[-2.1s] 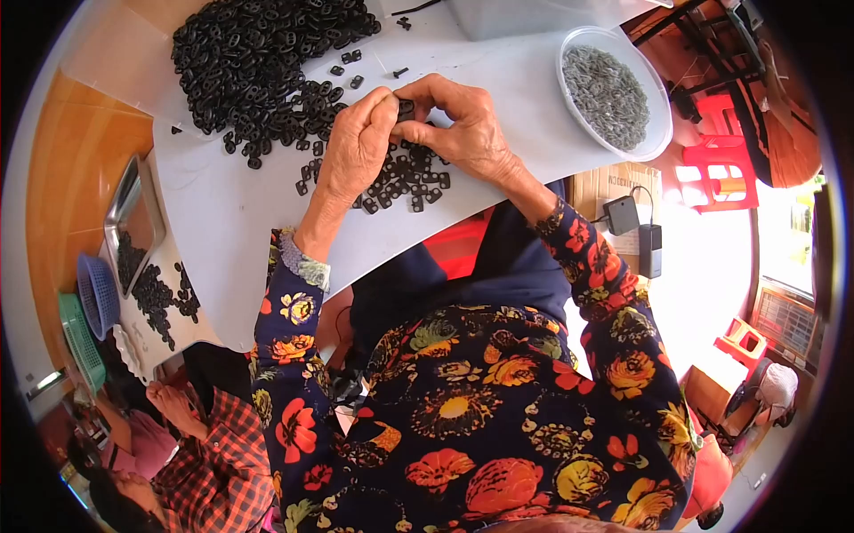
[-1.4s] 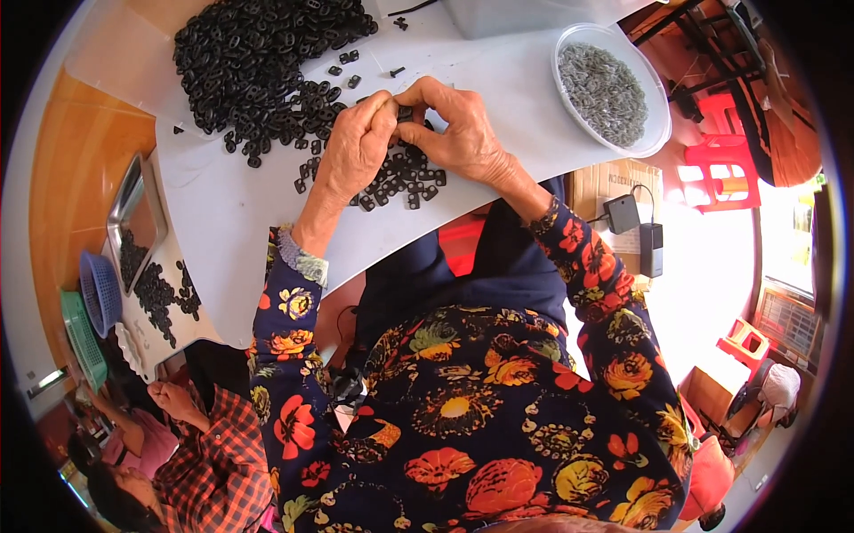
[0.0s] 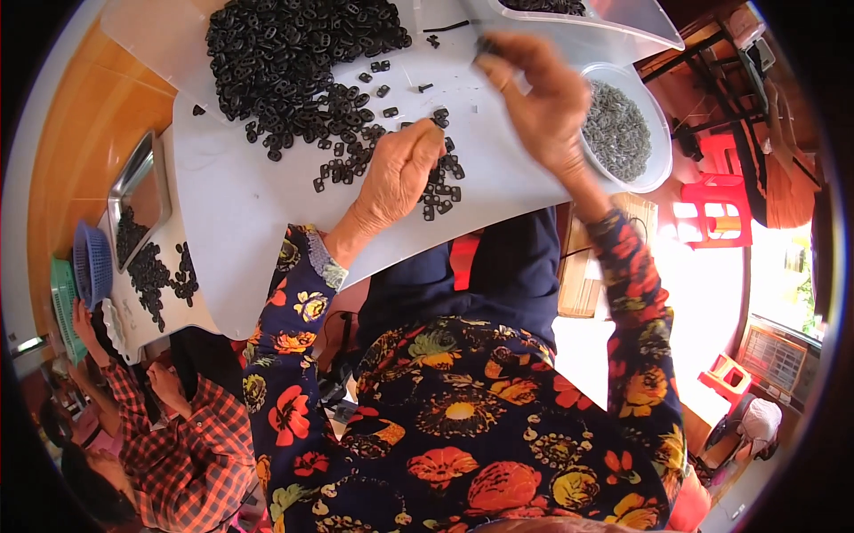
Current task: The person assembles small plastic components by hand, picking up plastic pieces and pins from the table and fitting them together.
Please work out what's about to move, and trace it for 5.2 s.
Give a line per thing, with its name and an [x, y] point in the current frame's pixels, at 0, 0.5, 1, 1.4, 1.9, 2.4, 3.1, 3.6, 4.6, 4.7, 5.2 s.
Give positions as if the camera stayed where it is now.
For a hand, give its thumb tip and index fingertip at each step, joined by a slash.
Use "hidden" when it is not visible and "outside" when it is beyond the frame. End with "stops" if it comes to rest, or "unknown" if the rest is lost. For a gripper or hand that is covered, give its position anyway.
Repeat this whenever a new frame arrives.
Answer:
small black rectangular plastic insert: hidden hidden hidden [384, 96] [390, 99] [394, 111] [387, 118] [401, 118] stops
small metal spring pin: hidden hidden hidden hidden hidden hidden hidden [425, 102] [410, 117] stops
left hand: [435, 131]/[431, 148] [360, 100]/[370, 131] [352, 84]/[368, 107] [369, 88]/[386, 105] [383, 103]/[395, 99] [388, 115]/[396, 116] [382, 121]/[392, 119] [396, 121]/[401, 120] [400, 124]/[411, 126] stops
right hand: [476, 66]/[489, 38] [425, 76]/[419, 67] [403, 84]/[401, 81] [391, 94]/[386, 85] [410, 96]/[405, 93] [418, 85]/[416, 86] [445, 97]/[451, 97] [437, 111]/[430, 108] [421, 115]/[415, 99] [420, 115]/[414, 98] [420, 111]/[412, 107]

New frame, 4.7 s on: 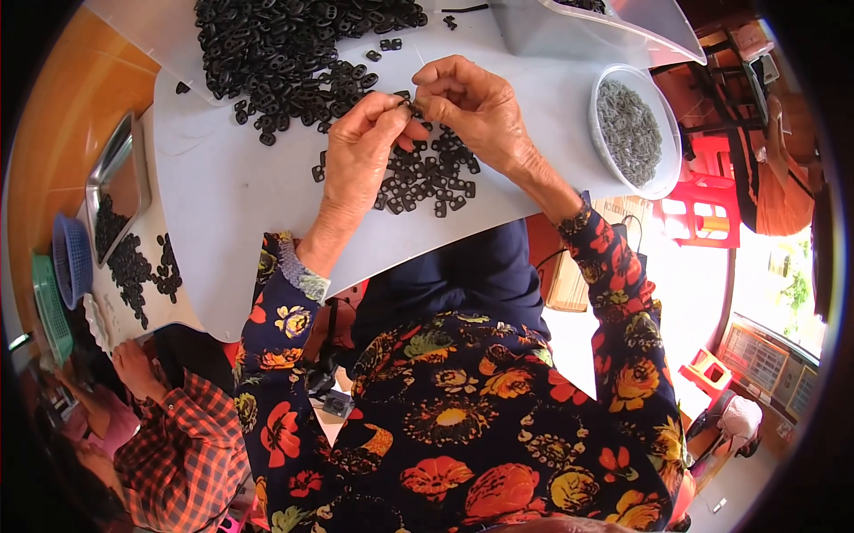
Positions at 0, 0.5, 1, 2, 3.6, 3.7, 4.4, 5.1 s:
small black rectangular plastic insert: [407, 105] [408, 107] [402, 103] [416, 117] [442, 99] stops
black oval plastic shell: hidden hidden hidden hidden hidden hidden [354, 78] [408, 75]
left hand: [403, 110]/[415, 113] [404, 112]/[413, 116] [401, 107]/[409, 113] [410, 120]/[420, 139] [365, 82]/[363, 70] [365, 81]/[364, 69] [348, 78]/[344, 77] [402, 80]/[401, 81]
right hand: [426, 101]/[420, 81] [426, 97]/[417, 91] [410, 95]/[411, 105] [426, 108]/[429, 112] [448, 105]/[447, 97] stops

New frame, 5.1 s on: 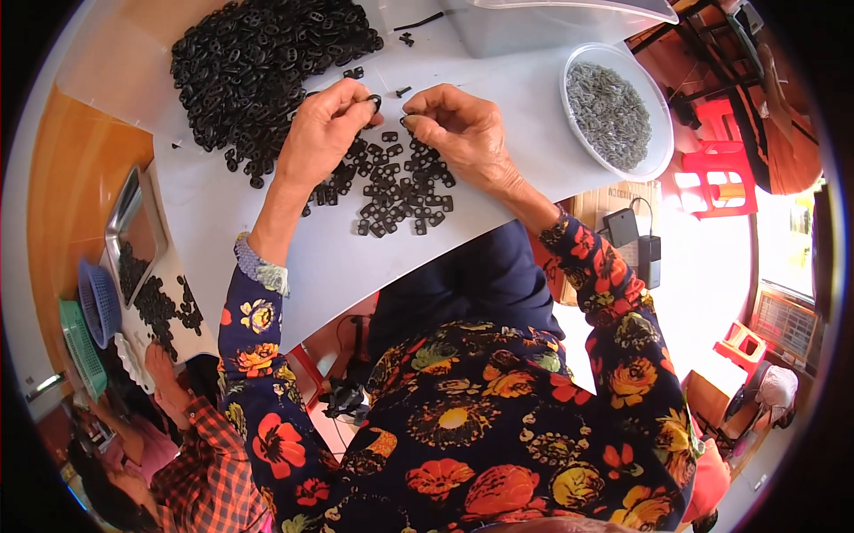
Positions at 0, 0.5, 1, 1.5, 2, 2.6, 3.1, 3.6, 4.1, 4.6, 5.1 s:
small black rectangular plastic insert: [406, 121] [400, 125] [405, 114] [398, 115] [405, 123] [408, 123] [408, 122] [424, 58] hidden hidden hidden
black oval plastic shell: [374, 101] [389, 109] [400, 104] [398, 110] [405, 120] [408, 122] [408, 120] [424, 58] hidden hidden hidden
left hand: [368, 107]/[369, 108] [379, 102]/[385, 114] [391, 89]/[383, 110] [385, 107]/[387, 124] [391, 114]/[387, 134] [395, 114]/[395, 134] [392, 112]/[390, 134] [375, 114]/[387, 147] [331, 107]/[354, 139] [336, 102]/[347, 123] [363, 120]/[364, 115]
right hand: [412, 121]/[410, 112] [407, 120]/[405, 107] [414, 116]/[409, 92] [405, 124]/[400, 101] [398, 142]/[406, 112] [404, 138]/[408, 116] [402, 133]/[406, 114] [426, 69]/[434, 50] [464, 90]/[468, 84] [476, 99]/[469, 98] [463, 101]/[455, 94]

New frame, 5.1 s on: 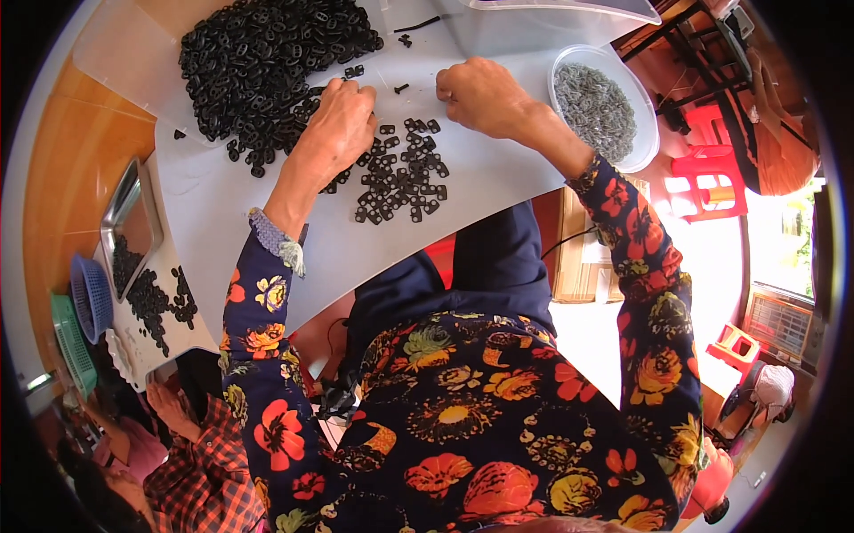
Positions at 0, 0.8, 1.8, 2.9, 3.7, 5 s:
small metal spring pin: [444, 97] [397, 107] [393, 114] [392, 116] [391, 116] hidden
left hand: [362, 115]/[363, 110] [385, 120]/[389, 123] [388, 126]/[389, 125] [391, 127]/[397, 126] [391, 125]/[393, 128] [387, 117]/[388, 119]
right hand: [457, 98]/[450, 92] [411, 108]/[395, 94] [404, 111]/[392, 99] [407, 113]/[396, 112] [405, 111]/[398, 110] [402, 107]/[407, 110]

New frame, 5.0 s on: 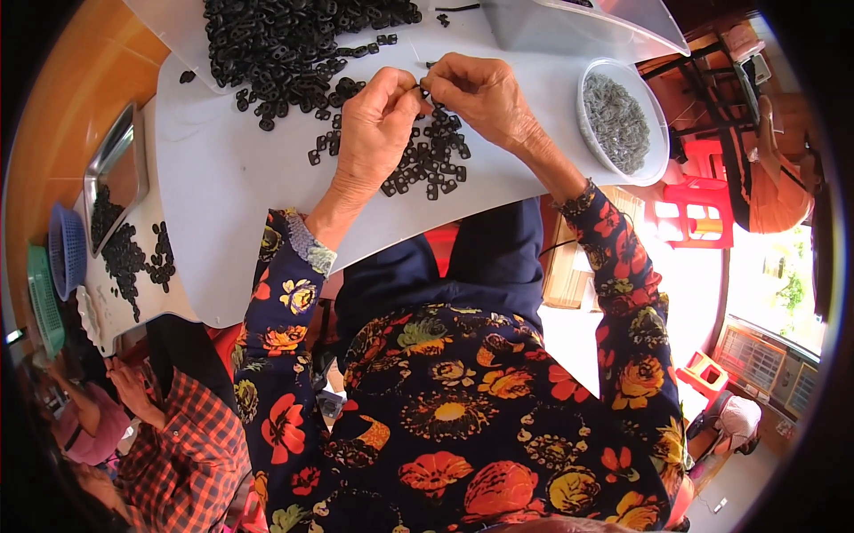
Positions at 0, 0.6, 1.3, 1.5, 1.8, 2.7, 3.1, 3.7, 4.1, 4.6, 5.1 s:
small black rectangular plastic insert: [424, 91] [428, 90] [425, 87] [412, 80] [444, 66] [437, 72] [462, 61] [439, 71] stops
black oval plastic shell: hidden hidden hidden hidden hidden [424, 64] [425, 63] [428, 51] [436, 53] [443, 55] [441, 60]
left hand: [416, 91]/[416, 93] [419, 95]/[423, 96] [414, 90]/[424, 89] [406, 86]/[414, 85] [344, 53]/[354, 55] [371, 85]/[373, 77] [417, 66]/[419, 52] [416, 47]/[425, 50] [427, 45]/[427, 48] [431, 48]/[431, 65] [433, 56]/[429, 77]
right hand: [433, 84]/[436, 88] [428, 78]/[431, 86] [429, 78]/[428, 83] [424, 80]/[425, 84] [447, 72]/[445, 71] [443, 79]/[442, 73] [467, 58]/[462, 53] [450, 69]/[445, 54] stops

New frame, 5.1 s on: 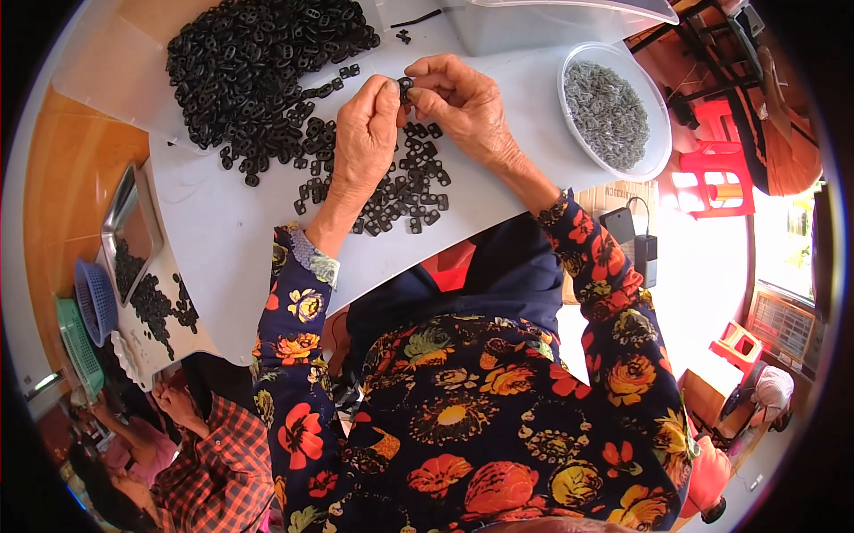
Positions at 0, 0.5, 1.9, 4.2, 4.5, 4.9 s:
small black rectangular plastic insert: [406, 92] [405, 95] [409, 105] [405, 93] [444, 33] hidden
black oval plastic shell: [404, 87] [404, 88] [409, 102] [404, 91] [439, 34] hidden
left hand: [398, 82]/[399, 101] [395, 86]/[397, 106] [396, 104]/[394, 104] [399, 97]/[398, 114] [405, 131]/[409, 151] [409, 166]/[406, 182]
right hand: [420, 93]/[412, 75] [419, 93]/[412, 75] [406, 118]/[408, 95] [416, 92]/[407, 86] [464, 28]/[453, 7] [361, 41]/[359, 39]

